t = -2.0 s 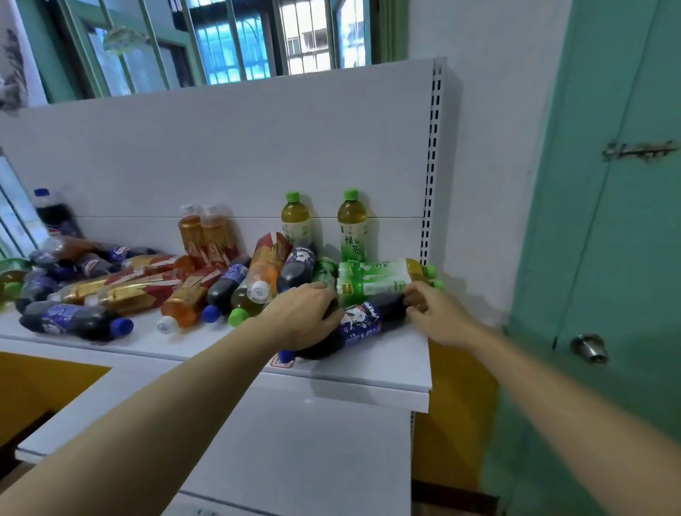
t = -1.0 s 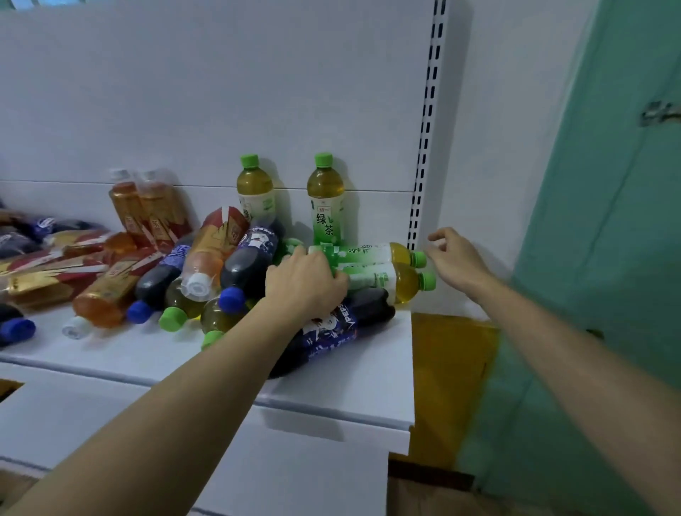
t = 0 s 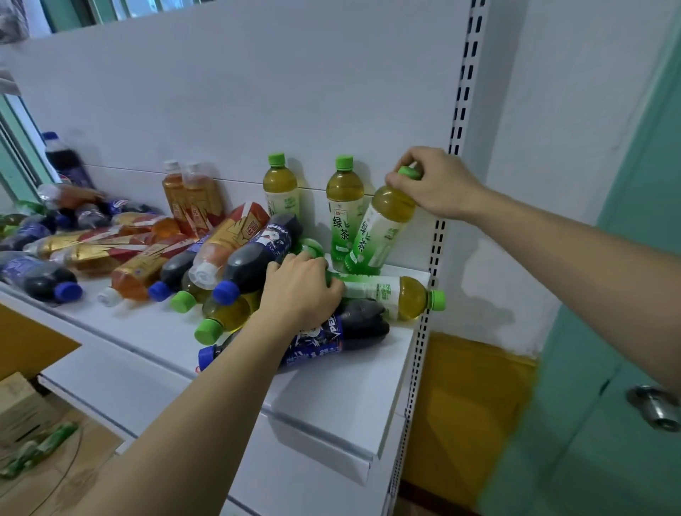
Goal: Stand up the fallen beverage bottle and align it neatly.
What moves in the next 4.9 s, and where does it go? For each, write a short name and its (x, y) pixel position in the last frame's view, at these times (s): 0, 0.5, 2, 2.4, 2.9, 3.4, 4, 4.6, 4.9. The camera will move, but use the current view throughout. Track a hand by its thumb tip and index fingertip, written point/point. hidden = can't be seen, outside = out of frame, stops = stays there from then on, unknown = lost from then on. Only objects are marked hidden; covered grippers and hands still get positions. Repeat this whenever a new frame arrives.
green tea bottle: (380, 226) (350, 228) stops
green tea bottle: (388, 296) (388, 296) (388, 244) (389, 217) stops
Pepsi bottle: (317, 336) (317, 336) (317, 336) (317, 336) (293, 347) (357, 261) (352, 259) (341, 260) (341, 260)
green tea bottle: (311, 249) (311, 249) (311, 249) (311, 249) (311, 249) (311, 249) (311, 249) (322, 284) (321, 284)
Pepsi bottle: (259, 256) (259, 256) (259, 256) (264, 249) (271, 240) (270, 232) (270, 248) (263, 290) (263, 290)
orange energy drink bottle: (229, 243) (229, 243) (229, 243) (229, 243) (229, 243) (229, 243) (229, 243) (229, 243) (225, 217)
left hand: (335, 273)/(322, 281) (336, 271)/(323, 278) (336, 277)/(330, 278) (321, 260)/(325, 251) (281, 275)/(298, 274) (287, 277)/(309, 274) (283, 299)/(316, 274) (264, 280)/(286, 269) (260, 260)/(283, 243)
right hand: (384, 175)/(394, 177) (367, 195)/(375, 176) (389, 202)/(404, 174) (347, 311)/(345, 296) (290, 369)/(289, 318) (333, 280)/(354, 254) (335, 291)/(384, 254) (283, 324)/(296, 295) (292, 318)/(301, 289)

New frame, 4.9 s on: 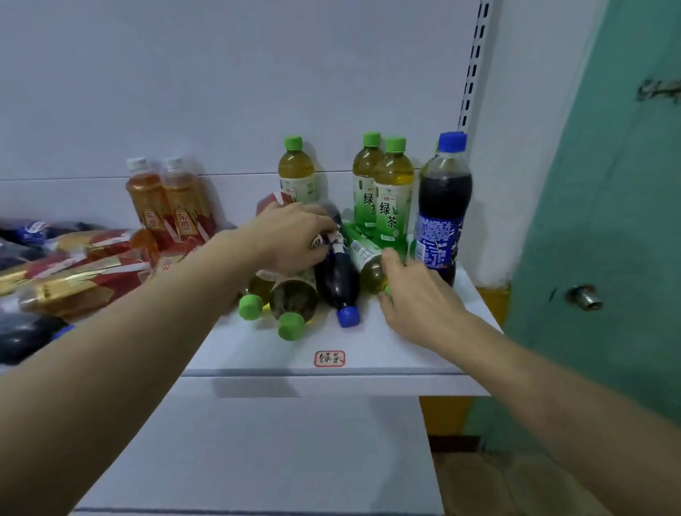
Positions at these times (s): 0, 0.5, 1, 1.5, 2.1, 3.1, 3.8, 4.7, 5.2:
green tea bottle: (368, 261) (357, 215) (355, 200) (329, 178) stops
Pepsi bottle: (336, 268) (336, 268) (336, 268) (330, 263) (325, 237) (351, 218) (330, 211) stops
green tea bottle: (294, 298) (294, 298) (294, 298) (294, 298) (294, 298) (294, 298) (294, 298) (292, 230) (270, 204)
orange energy drink bottle: (275, 206) (262, 212) (261, 211) (262, 216) (266, 228) (262, 227) (266, 224) (207, 225) (183, 211)
left hand: (329, 243)/(339, 225) (326, 257)/(344, 234) (330, 257)/(346, 232) (296, 248)/(300, 247) (299, 259)/(294, 231) (299, 258)/(296, 228) (296, 256)/(293, 226) (213, 248)/(225, 226) (184, 210)/(155, 160)
right hand: (381, 291)/(385, 261) (366, 185)/(372, 169) (351, 157)/(354, 132) (319, 320)/(351, 289) (328, 242)/(337, 231) (332, 138)/(353, 152) (290, 271)/(307, 254) (280, 168)/(293, 154) (219, 193)/(214, 133)

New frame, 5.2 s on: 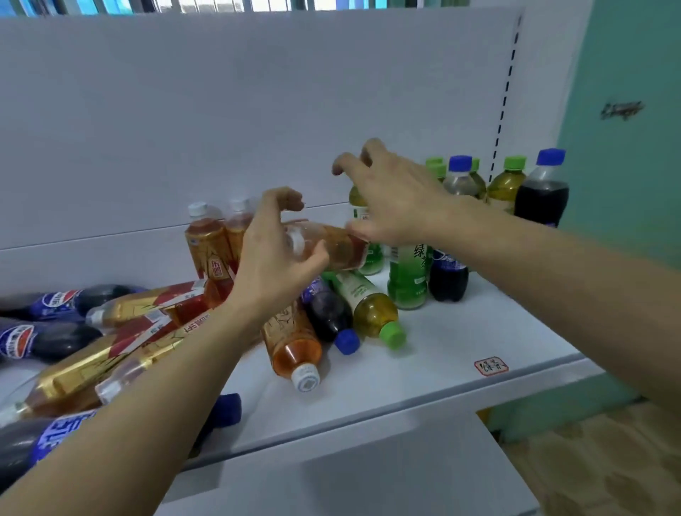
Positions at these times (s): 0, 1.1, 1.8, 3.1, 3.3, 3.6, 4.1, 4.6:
orange energy drink bottle: (328, 246) (311, 227) (316, 234) (316, 234) (316, 234) (316, 234) hidden hidden
green tea bottle: (367, 304) (367, 304) (371, 297) (331, 254) stops
Pepsi bottle: (327, 311) (327, 311) (327, 311) (327, 311) (327, 311) (322, 305) (313, 248) (300, 240)
left hand: (324, 245)/(300, 197) (319, 295)/(317, 299) (319, 295)/(331, 284) (269, 290)/(280, 285) (275, 306)/(282, 299) (270, 305)/(281, 298) stops
right hand: (348, 224)/(338, 167) (293, 237)/(315, 199) (359, 284)/(375, 270) (323, 262)/(318, 241) (346, 299)/(346, 283) (328, 343)/(344, 304) (301, 200)/(310, 189) (284, 190)/(288, 166)

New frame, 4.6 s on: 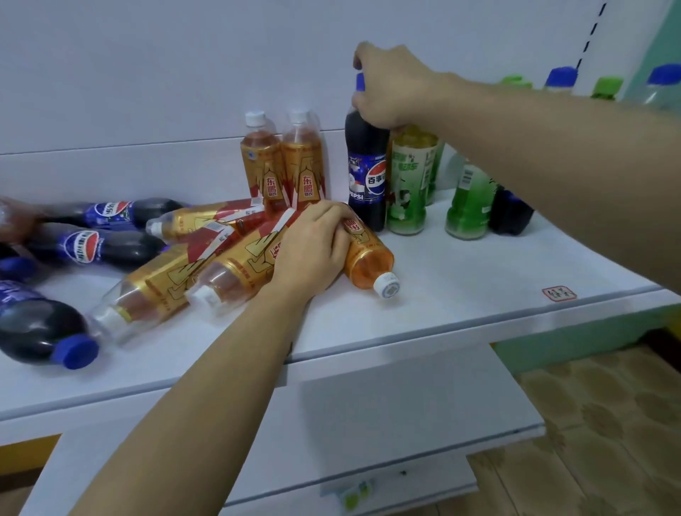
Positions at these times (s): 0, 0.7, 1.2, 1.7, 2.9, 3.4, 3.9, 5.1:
Pepsi bottle: (366, 160) (365, 115) stops
orange energy drink bottle: (365, 253) (357, 250) (371, 218) (354, 208) stops
orange energy drink bottle: (245, 261) (235, 273) (273, 256) (271, 267) (290, 213) (266, 206) stops
orange energy drink bottle: (208, 218) (208, 218) (208, 218) (208, 218) (208, 218) (208, 218) (192, 223) (172, 182)
orange energy drink bottle: (165, 282) (165, 282) (165, 282) (165, 282) (165, 282) (165, 282) (165, 282) (152, 264)
left hand: (339, 227)/(349, 218) (323, 232)/(325, 212) (269, 271)/(266, 226) (248, 268)/(254, 247) (189, 257)/(190, 237) (117, 240)/(133, 234) (124, 260)/(131, 227) (124, 260)/(130, 231)
right hand: (360, 98)/(364, 70) (364, 289)/(382, 243) (370, 148)/(374, 150) (329, 166)/(315, 126) (270, 158)/(266, 120) (147, 197)/(147, 173) (161, 226)/(166, 205) (154, 293)/(136, 233)

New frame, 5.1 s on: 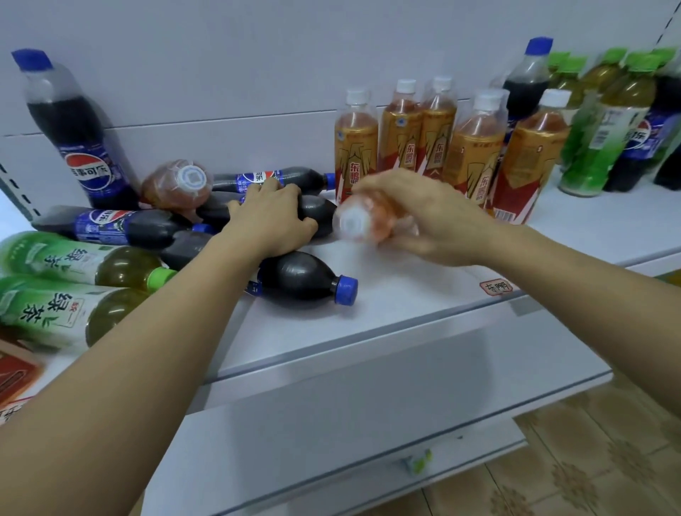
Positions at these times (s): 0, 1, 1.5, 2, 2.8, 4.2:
orange energy drink bottle: (372, 217) (396, 155) (396, 155) (396, 155) (396, 155) hidden
orange energy drink bottle: (177, 185) (177, 185) (177, 185) (161, 179) (99, 159) outside
left hand: (308, 222)/(295, 196) (288, 187)/(292, 180) (48, 188)/(67, 182) outside outside outside
right hand: (379, 243)/(359, 187) (388, 235)/(396, 209) (263, 195)/(254, 167) (162, 178)/(160, 146) (106, 179)/(96, 125) outside

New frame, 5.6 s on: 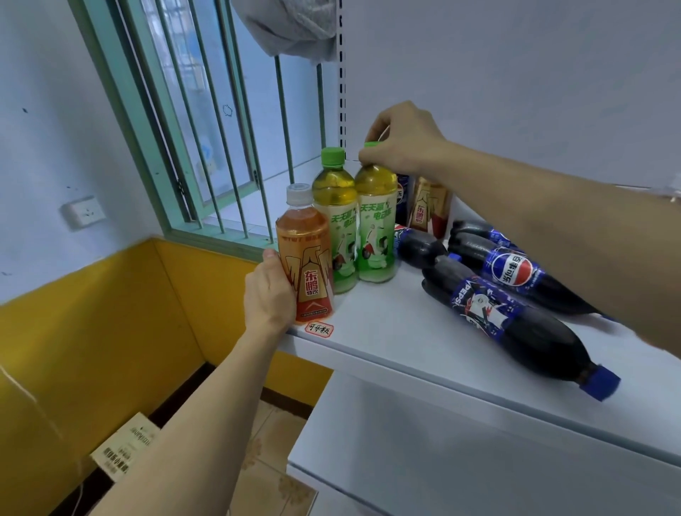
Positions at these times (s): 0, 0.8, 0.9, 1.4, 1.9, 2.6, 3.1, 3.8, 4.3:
Pepsi bottle: (418, 247) (415, 246) (414, 245) (418, 236) (419, 202) stops
Pepsi bottle: (511, 322) (511, 322) (511, 322) (511, 322) (511, 322) (511, 322) (503, 313) (446, 222) (452, 220)
left hand: (267, 248)/(296, 273) (276, 255)/(293, 284) (276, 256)/(294, 284) (275, 256)/(293, 285) (275, 257)/(294, 286) (275, 257)/(287, 288) (395, 312)/(397, 310) (410, 324)/(397, 324) (414, 329)/(400, 320)
right hand: (357, 157)/(365, 147) (424, 260)/(439, 241) (422, 265)/(439, 242) (419, 256)/(437, 238) (410, 132)/(431, 141) (436, 170)/(451, 163) (543, 398)/(525, 291) (443, 155)/(443, 126) (484, 221)/(493, 149)

